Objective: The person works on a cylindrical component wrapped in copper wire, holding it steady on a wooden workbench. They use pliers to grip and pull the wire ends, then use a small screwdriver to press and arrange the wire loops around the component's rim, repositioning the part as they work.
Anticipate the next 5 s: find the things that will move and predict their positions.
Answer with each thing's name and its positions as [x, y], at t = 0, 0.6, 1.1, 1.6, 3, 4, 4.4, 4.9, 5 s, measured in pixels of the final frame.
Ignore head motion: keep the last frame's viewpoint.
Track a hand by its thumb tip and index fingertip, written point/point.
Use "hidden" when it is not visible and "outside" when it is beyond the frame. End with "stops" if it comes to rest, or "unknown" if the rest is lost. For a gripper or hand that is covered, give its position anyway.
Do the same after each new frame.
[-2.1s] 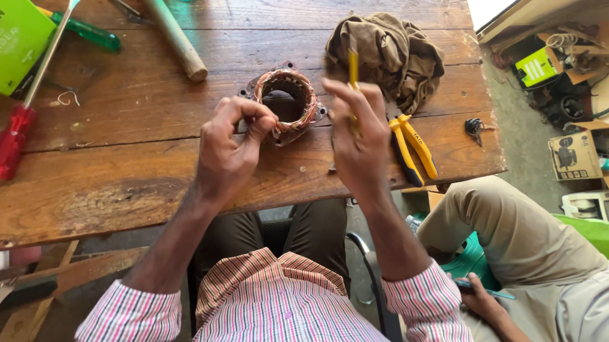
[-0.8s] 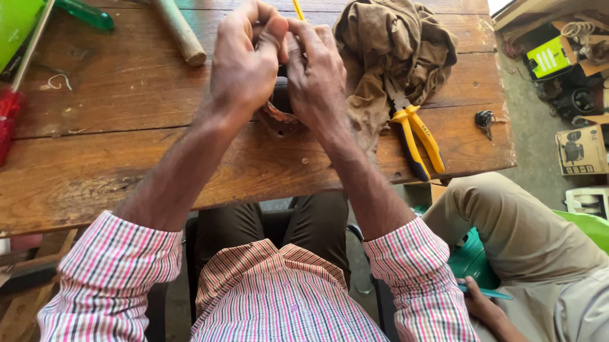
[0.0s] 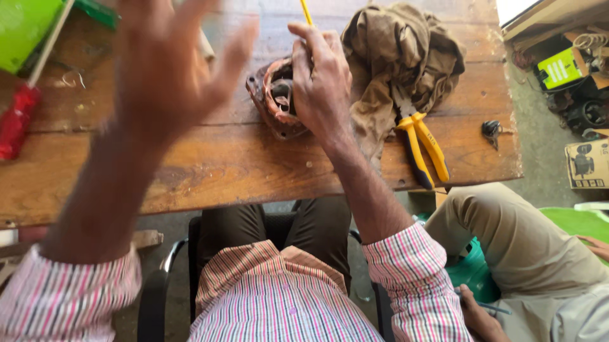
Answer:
copper-wound motor stator: [281, 95] [281, 93] [280, 93] [286, 92] [290, 82] stops
small yellow screwdriver: [307, 16] [308, 13] [306, 11] [327, 12] [321, 118] [310, 108] [318, 102] [308, 103] [293, 114]
right hand: [298, 43]/[292, 26] [293, 45]/[294, 26] [292, 45]/[292, 26] [320, 29]/outside [308, 119]/[316, 122] [305, 111]/[306, 102] [311, 58]/[332, 71] [304, 50]/[329, 74] [296, 95]/[319, 100]

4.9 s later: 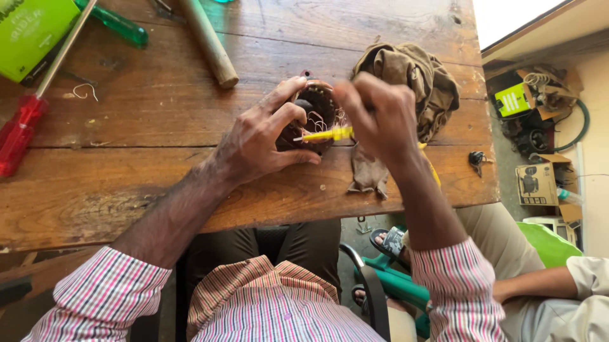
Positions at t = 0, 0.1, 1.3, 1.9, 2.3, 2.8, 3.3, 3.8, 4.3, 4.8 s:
copper-wound motor stator: [315, 114] [313, 113] [297, 128] [313, 111] [314, 113] [313, 122] [313, 114] [310, 104] stops
small yellow screwdriver: [331, 134] [319, 144] [332, 89] [316, 145] [320, 142] [307, 124] [325, 145] [354, 144] [378, 144] [373, 118]
left hand: [317, 162]/[300, 121] [316, 161]/[299, 120] [319, 153]/[302, 93] [323, 155]/[296, 91] [324, 158]/[301, 94] [324, 163]/[294, 88] [324, 163]/[315, 109] [310, 152]/[301, 112] [311, 126]/[302, 118] [308, 151]/[302, 156]
right hand: [334, 88]/[351, 108] [325, 128]/[343, 133] [329, 85]/[317, 84] [319, 157]/[321, 141] [325, 151]/[331, 126] [308, 107]/[309, 88] [327, 155]/[322, 142] [287, 216]/[315, 192] [364, 147]/[372, 141] [368, 120]/[374, 117]

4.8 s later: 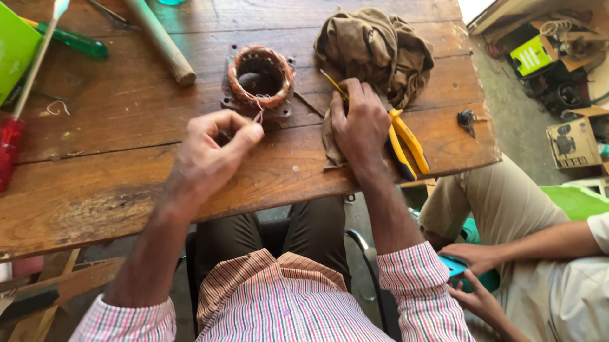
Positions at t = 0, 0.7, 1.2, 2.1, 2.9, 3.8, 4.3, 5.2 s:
copper-wound motor stator: [260, 81] [260, 81] [260, 81] [275, 80] [265, 80] [261, 79] stops
small yellow screwdriver: [339, 89] [336, 87] [335, 91] [308, 67] stops
brown cloth rag: [374, 57] [374, 57] [374, 57] [374, 57] [374, 57] [374, 57] [395, 19] [398, 69]
left hand: [262, 129]/[261, 136] [266, 140]/[256, 144] [304, 200]/[299, 197] [297, 125]/[296, 50] [280, 119]/[273, 85] [262, 94]/[264, 92] [347, 62]/[339, 26] [416, 65]/[418, 42]
right hand: [335, 93]/[342, 89] [335, 93]/[342, 87] [331, 98]/[335, 83] [317, 112]/[301, 122] [345, 106]/[318, 118] [342, 112]/[342, 80] outside [411, 34]/[421, 17]

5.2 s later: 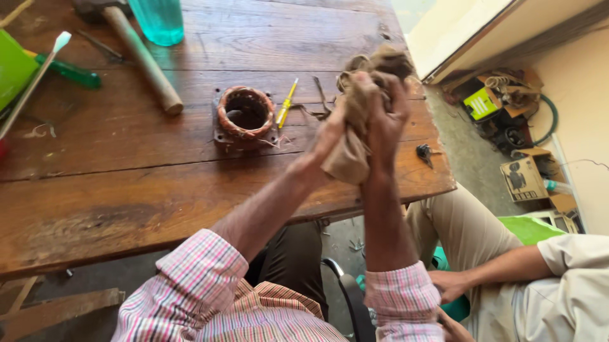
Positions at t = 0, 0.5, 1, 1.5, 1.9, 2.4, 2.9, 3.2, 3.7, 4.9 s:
small yellow screwdriver: [286, 105] [286, 105] [286, 105] [286, 105] [286, 105] [286, 105] [286, 105] [288, 110] [294, 118] [258, 150]
brown cloth rag: [362, 109] [361, 133] [324, 182] [55, 298] [32, 284] [62, 159] stops
left hand: [372, 106]/[374, 88] [370, 100]/[376, 86] [258, 254]/[267, 219] outside [39, 194]/[18, 187] [238, 161]/[249, 98] [249, 156]/[255, 91] [252, 158]/[256, 89] [255, 160]/[260, 103] [253, 156]/[255, 96]
right hand: [371, 82]/[378, 69] [376, 149]/[357, 127] [315, 190]/[337, 160] [69, 340]/[77, 268] [137, 324]/[115, 284] [306, 159]/[305, 142] [289, 124]/[274, 107] [289, 112]/[284, 102] [295, 116]/[311, 102] [264, 166]/[265, 153]

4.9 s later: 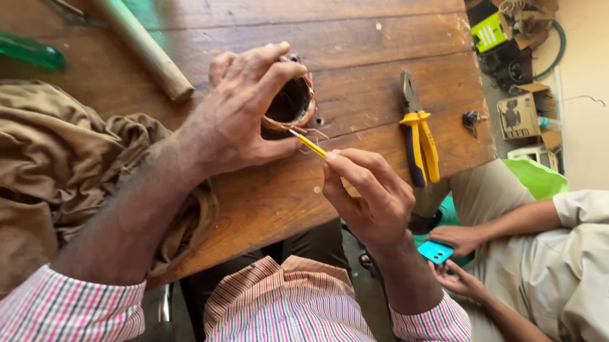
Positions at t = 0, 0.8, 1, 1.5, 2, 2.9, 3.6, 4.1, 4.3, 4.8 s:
copper-wound motor stator: [288, 102] [287, 101] [288, 102] [286, 103] [287, 100] [284, 97] [283, 98] [279, 95] [280, 94] [274, 106]
small yellow screwdriver: [316, 149] [304, 149] [301, 153] [297, 150] [325, 147] [349, 129] [367, 147] [330, 64] [305, 57] [279, 170]
left hand: [298, 148]/[301, 71] [300, 144]/[301, 68] [297, 146]/[301, 68] [299, 147]/[299, 64] [304, 149]/[296, 50] [299, 145]/[290, 50] [297, 142]/[289, 88] [293, 144]/[265, 30] [296, 144]/[260, 19] [218, 30]/outside
right hand: [324, 168]/[332, 157] [311, 178]/[312, 158] [317, 186]/[307, 159] [311, 192]/[302, 161] [326, 159]/[322, 144] [357, 126]/[355, 115] [359, 148]/[362, 136] [340, 54]/[333, 61] [312, 46]/[311, 55] [283, 171]/[289, 159]

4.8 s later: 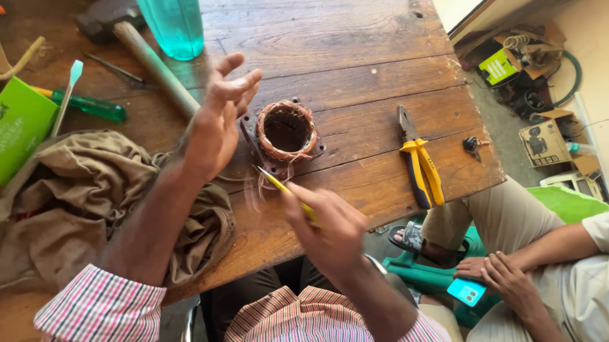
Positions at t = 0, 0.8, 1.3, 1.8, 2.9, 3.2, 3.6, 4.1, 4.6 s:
small yellow screwdriver: [287, 193] [395, 235] [372, 199] [350, 198] [330, 135] [329, 153] [326, 140] [328, 138] [326, 124]
right hand: [291, 194]/[296, 183] [398, 191]/[392, 188] [368, 200]/[363, 187] [336, 205]/[332, 196] [317, 128]/[319, 122] [318, 143]/[323, 138] [315, 132]/[322, 127] [316, 120]/[320, 124] [339, 100]/[336, 116]

